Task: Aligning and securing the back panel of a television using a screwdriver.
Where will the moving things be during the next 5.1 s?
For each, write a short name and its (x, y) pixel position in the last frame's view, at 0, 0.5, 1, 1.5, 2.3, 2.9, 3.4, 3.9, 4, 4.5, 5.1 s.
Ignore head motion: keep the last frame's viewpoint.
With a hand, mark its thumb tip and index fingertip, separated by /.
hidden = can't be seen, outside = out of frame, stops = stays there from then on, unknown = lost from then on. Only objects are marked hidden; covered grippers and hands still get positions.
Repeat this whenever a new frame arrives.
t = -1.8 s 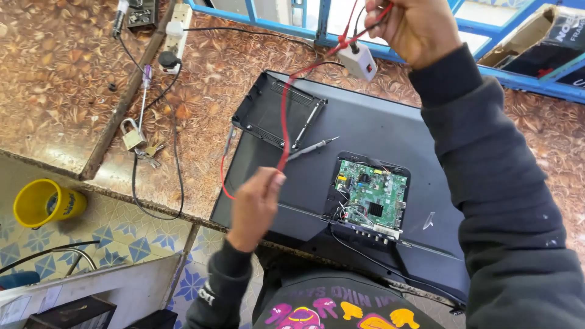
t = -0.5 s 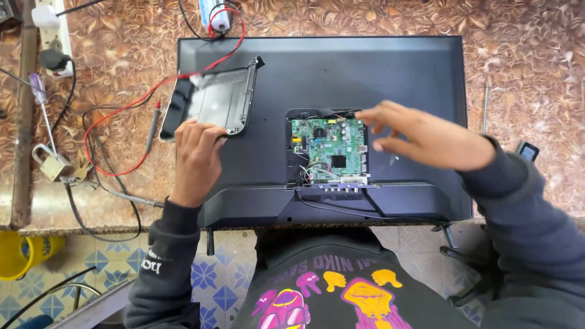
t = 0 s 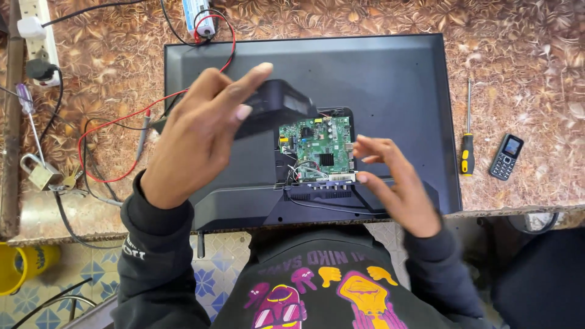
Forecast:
black vented TV back cover: (251, 108) (309, 130) (334, 135) (320, 140) (322, 140) (335, 135) (329, 133) (326, 136) (326, 136) (325, 139) (350, 127)
left hand: (237, 107)/(260, 66) (316, 85)/(343, 73) (295, 108)/(296, 88) (280, 134)/(276, 107) (282, 132)/(277, 109) (283, 128)/(279, 104) (282, 120)/(277, 99) (284, 128)/(277, 106) (286, 131)/(276, 109) (288, 164)/(274, 136) (290, 161)/(278, 138)
right hand: (359, 174)/(358, 138) (347, 148)/(359, 116) (381, 145)/(388, 124) (353, 147)/(364, 124) (360, 151)/(359, 134) (366, 149)/(361, 133) (367, 153)/(362, 128) (366, 154)/(359, 133) (365, 153)/(358, 134) (373, 182)/(374, 170) (380, 175)/(377, 169)

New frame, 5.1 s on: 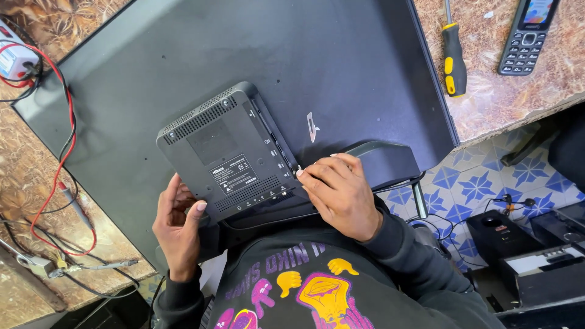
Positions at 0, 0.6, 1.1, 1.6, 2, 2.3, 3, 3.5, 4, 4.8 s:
black vented TV back cover: (229, 151) (227, 155) (226, 153) (228, 152) (229, 152) (229, 152) (228, 153) (228, 150) (226, 156) (212, 163)
left hand: (201, 200)/(176, 176) (206, 201)/(177, 176) (193, 188)/(173, 168) (192, 187)/(178, 168) (194, 189)/(180, 175) (195, 190)/(177, 176) (196, 191)/(178, 176) (197, 188)/(182, 163) (147, 198)/(125, 179) (81, 198)/(61, 177)
right hand: (307, 179)/(299, 176) (304, 183)/(299, 177) (294, 187)/(290, 166) (300, 181)/(291, 162) (314, 180)/(294, 173) (315, 175)/(301, 172) (307, 180)/(297, 173) (285, 182)/(273, 157) (260, 174)/(258, 132) (219, 150)/(195, 113)

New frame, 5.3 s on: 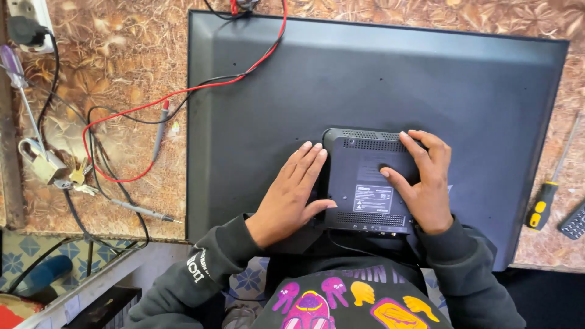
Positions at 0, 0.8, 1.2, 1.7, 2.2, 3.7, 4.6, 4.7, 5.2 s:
black vented TV back cover: (373, 180) (369, 184) (374, 188) (375, 189) (360, 183) stops
left hand: (338, 203)/(326, 152) (335, 199)/(329, 156) (335, 200)/(329, 156) (214, 144)/(198, 111) (197, 146)/(193, 115) (207, 138)/(196, 113) (203, 144)/(196, 114) stops
right hand: (383, 171)/(402, 134) (369, 180)/(378, 146) (367, 180)/(376, 146) (356, 227)/(337, 207) (349, 224)/(328, 202) (333, 226)/(313, 219) (372, 228)/(350, 224) stops

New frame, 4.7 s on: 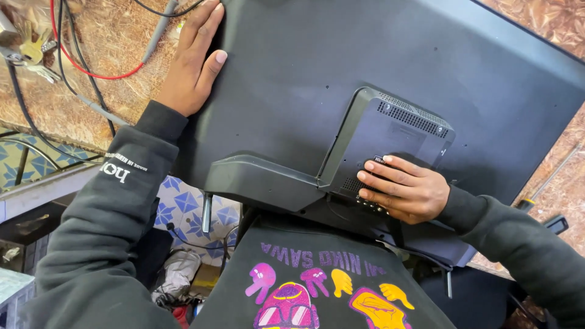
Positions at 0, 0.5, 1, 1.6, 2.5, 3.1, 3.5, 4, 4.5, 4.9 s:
black vented TV back cover: (388, 151) (388, 149) (393, 151) (389, 154) (393, 152) (398, 160) (395, 156) (397, 157) (400, 157) (393, 152)
left hand: (222, 51)/(221, 8) (222, 51)/(221, 9) (223, 47)/(223, 7) (323, 198)/(321, 167) (326, 188)/(323, 180) (352, 175)/(357, 132) (346, 173)/(355, 131) (343, 173)/(355, 128) (208, 86)/(204, 43) (207, 82)/(208, 38)
right hand: (387, 202)/(361, 191) (387, 200)/(359, 189) (392, 192)/(366, 180) (387, 209)/(423, 186) (414, 213)/(419, 208) (407, 198)/(445, 177) (394, 184)/(448, 160) (347, 180)/(350, 148) (343, 196)/(340, 155) (331, 192)/(327, 150)

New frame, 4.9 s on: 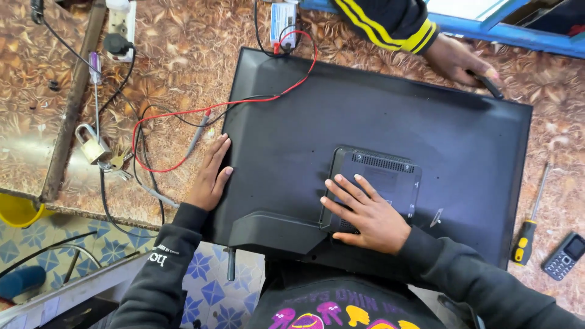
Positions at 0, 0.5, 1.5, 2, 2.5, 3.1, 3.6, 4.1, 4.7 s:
left hand: (230, 167)/(230, 140) (311, 202)/(314, 182) (347, 198)/(332, 170) (350, 196)/(332, 169) (327, 190)/(331, 173) (231, 171)/(227, 148) stops
right hand: (332, 236)/(320, 200) (350, 231)/(352, 197) (404, 219)/(416, 203) (405, 215)/(417, 199) (394, 206)/(421, 178) (371, 207)/(400, 169) (368, 208)/(399, 170) (367, 213)/(399, 173) (369, 215)/(397, 175)

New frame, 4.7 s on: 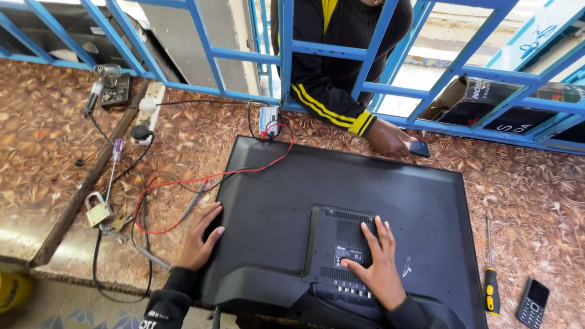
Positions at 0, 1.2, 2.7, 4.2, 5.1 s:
black vented TV back cover: (342, 251) (342, 249) (356, 233) (362, 228) (353, 231)
left hand: (221, 227)/(221, 207) (319, 287)/(318, 239) (384, 256)/(392, 256) (389, 252)/(385, 256) (377, 269)/(381, 268)
right hand: (345, 262)/(363, 224) (351, 294)/(378, 257) (371, 293)/(377, 274) (369, 294)/(375, 279) (393, 291)/(390, 283)

